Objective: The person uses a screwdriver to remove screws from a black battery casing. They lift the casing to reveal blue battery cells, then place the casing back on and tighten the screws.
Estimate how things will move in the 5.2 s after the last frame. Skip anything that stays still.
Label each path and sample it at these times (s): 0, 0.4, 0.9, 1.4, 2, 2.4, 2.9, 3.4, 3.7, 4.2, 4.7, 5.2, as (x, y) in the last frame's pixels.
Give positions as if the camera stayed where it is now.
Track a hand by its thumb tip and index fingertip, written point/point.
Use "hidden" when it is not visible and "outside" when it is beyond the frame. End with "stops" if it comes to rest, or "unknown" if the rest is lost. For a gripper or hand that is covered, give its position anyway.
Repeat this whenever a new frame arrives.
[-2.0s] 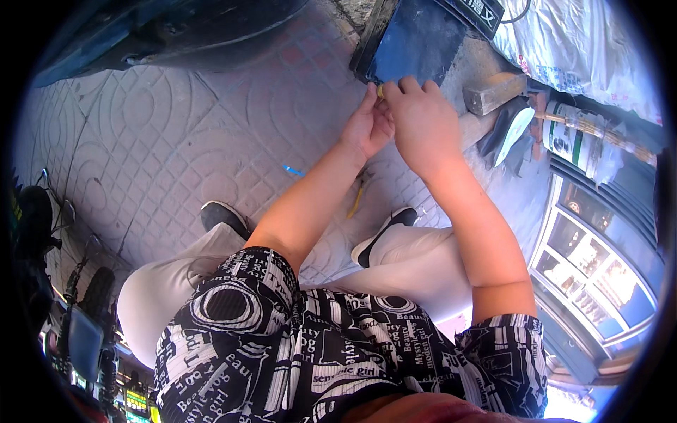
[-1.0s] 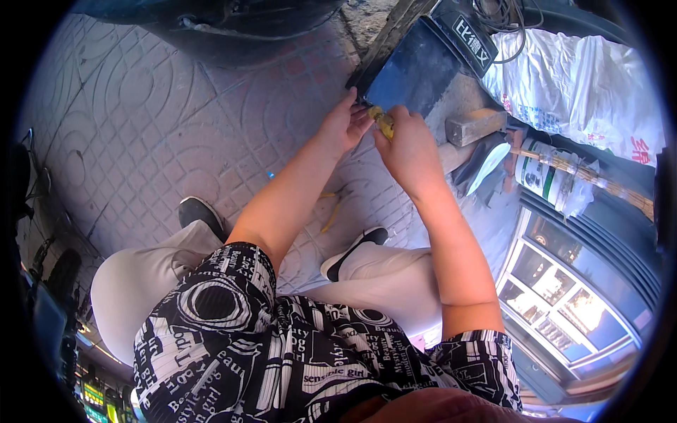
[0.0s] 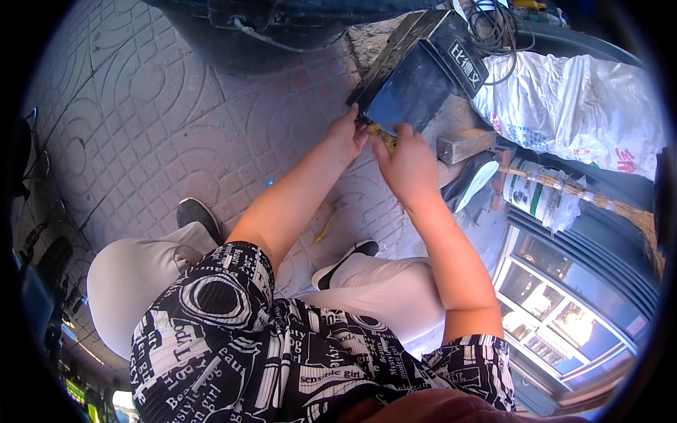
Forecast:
right hand: (383, 147)/(395, 139) (379, 144)/(395, 133) (381, 139)/(394, 128) (382, 142)/(393, 127) (388, 150)/(399, 138) (386, 153)/(397, 134) (381, 146)/(395, 133) (376, 144)/(393, 127) (384, 144)/(404, 133) (387, 145)/(401, 129) (390, 152)/(403, 132) (385, 140)/(401, 124)

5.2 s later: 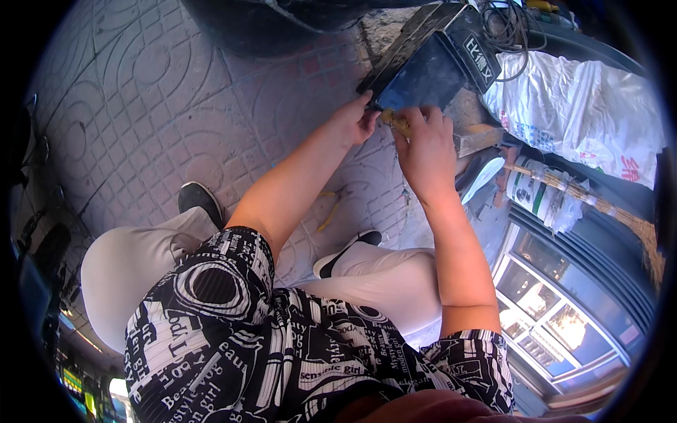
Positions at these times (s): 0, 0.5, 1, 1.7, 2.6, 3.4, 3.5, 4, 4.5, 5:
yellow-handled screwdriver: (395, 121) (392, 119) (394, 123) (393, 122) (396, 124) (400, 126) (400, 123) (399, 121) (417, 135) (368, 176)
black casing lid with pale interior: (434, 68) (433, 69) (433, 68) (433, 69) (432, 73) (434, 71) (434, 70) (435, 68) (431, 69) (419, 83)
right hand: (397, 128)/(413, 113) (400, 130)/(415, 115) (395, 136)/(412, 119) (395, 143)/(407, 128) (398, 135)/(416, 124) (398, 131)/(417, 115) (400, 137)/(416, 123) (400, 129)/(420, 116) (441, 149)/(426, 133) (429, 132)/(416, 135)

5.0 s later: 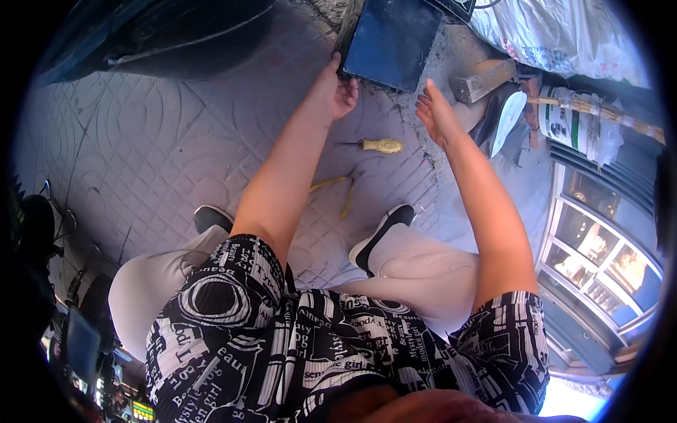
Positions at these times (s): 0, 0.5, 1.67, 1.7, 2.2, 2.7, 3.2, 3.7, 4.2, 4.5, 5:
black casing lid with pale interior: (396, 35) (384, 32) (399, 19) (400, 19) (389, 22) (353, 40) (459, 0) (514, 2) (516, 74) (527, 86) (531, 129)
left hand: (337, 54)/(357, 80) (333, 50)/(350, 79) (371, 20)/(366, 39) (372, 16)/(367, 35) (365, 27)/(354, 55) (311, 30)/(302, 70) outside outside (384, 59)/(396, 23) (372, 76)/(391, 39) (367, 69)/(390, 38)
right hand: (429, 83)/(419, 91) (407, 72)/(396, 74) (450, 50)/(432, 64) (451, 47)/(432, 62) (435, 50)/(410, 57) (407, 86)/(370, 110) (579, 68)/(528, 47) unknown

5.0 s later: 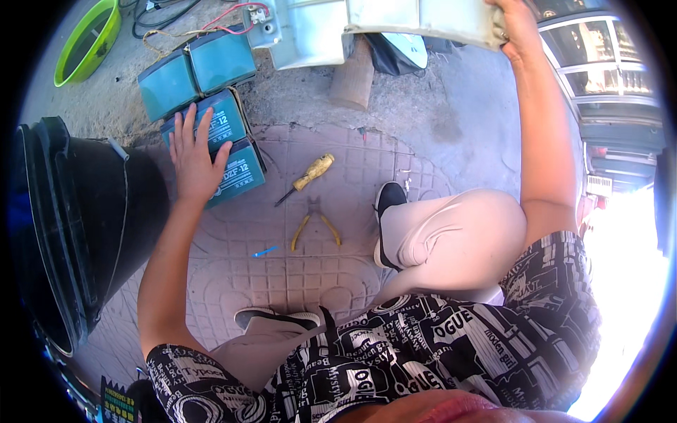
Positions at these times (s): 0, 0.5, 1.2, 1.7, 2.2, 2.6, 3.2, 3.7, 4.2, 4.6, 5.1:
black casing lid with pale interior: (370, 21) (328, 66) (390, 107) (295, 30) stops
wired pack of blue battery cells: (212, 111) (212, 111) (212, 111) (212, 111) (212, 111) (212, 111) (221, 124) (221, 124) (225, 122) (227, 123) (259, 158)
left hand: (225, 143)/(209, 109) (216, 145)/(197, 118) (226, 145)/(210, 114) unknown
right hand: outside (420, 103)/(409, 98) (402, 107)/(400, 108) outside (299, 82)/(294, 59) (319, 165)/(307, 154) (290, 153)/(291, 154) (254, 107)/(245, 127) (251, 97)/(235, 114) (248, 97)/(232, 113) (286, 142)/(265, 150)

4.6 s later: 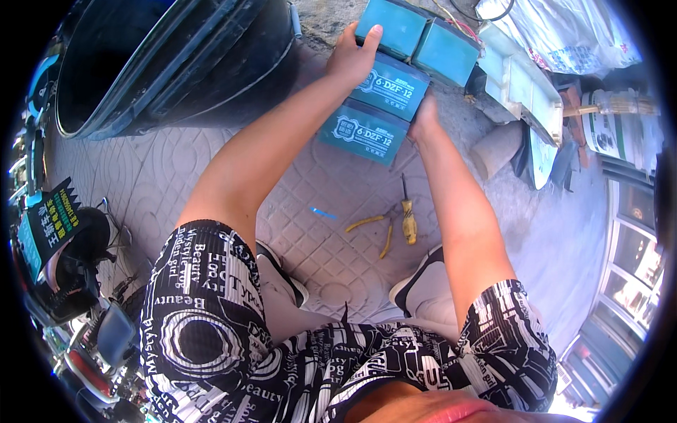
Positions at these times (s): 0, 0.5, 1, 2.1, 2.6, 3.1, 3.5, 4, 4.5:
black casing base tray: hidden (408, 185) (406, 208) (379, 124) (371, 122) (365, 127) (348, 121) (344, 118) (348, 123)
wired pack of blue battery cells: (394, 85) (394, 138) (398, 158) (336, 104) (323, 105) (323, 104) (305, 100) (306, 101) (301, 105)
left hand: (377, 30)/(358, 26) (400, 83)/(375, 74) (397, 114)/(372, 78) (301, 233)/(289, 208) (320, 212)/(313, 193) (294, 172)/(313, 171) (285, 185)/(298, 181) (318, 206)/(297, 177) (314, 204)/(299, 186)
right hand: (426, 82)/(399, 80) (424, 147)/(401, 135) (439, 175)/(410, 164) (449, 101)/(433, 93) (463, 65)/(445, 60) (447, 59)/(438, 57) (431, 42)/(421, 34) (418, 44)/(425, 42) (371, 128)/(446, 58)

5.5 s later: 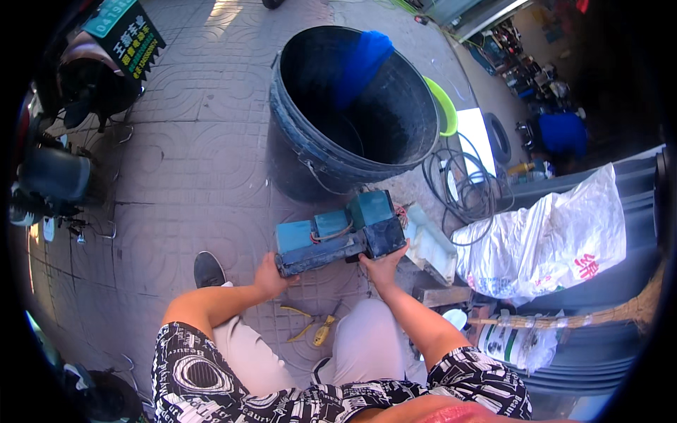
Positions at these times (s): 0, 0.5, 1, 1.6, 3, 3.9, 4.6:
black casing base tray: (341, 250) (334, 247) (333, 244) (345, 245) (328, 245) (343, 266) (334, 267)
wired pack of blue battery cells: (333, 222) (322, 221) (323, 218) (313, 229) stops
left hand: (296, 277)/(278, 257) (288, 275)/(271, 255) (282, 273)/(269, 255) (303, 293)/(281, 275) (301, 218)/(295, 231) (326, 253)/(326, 269) (308, 243)/(303, 259)
right hand: (361, 254)/(409, 238) (354, 254)/(400, 236) (353, 250)/(397, 232) (372, 238)/(399, 211) (352, 225)/(363, 212) (358, 232)/(351, 236) (352, 228)/(344, 242)

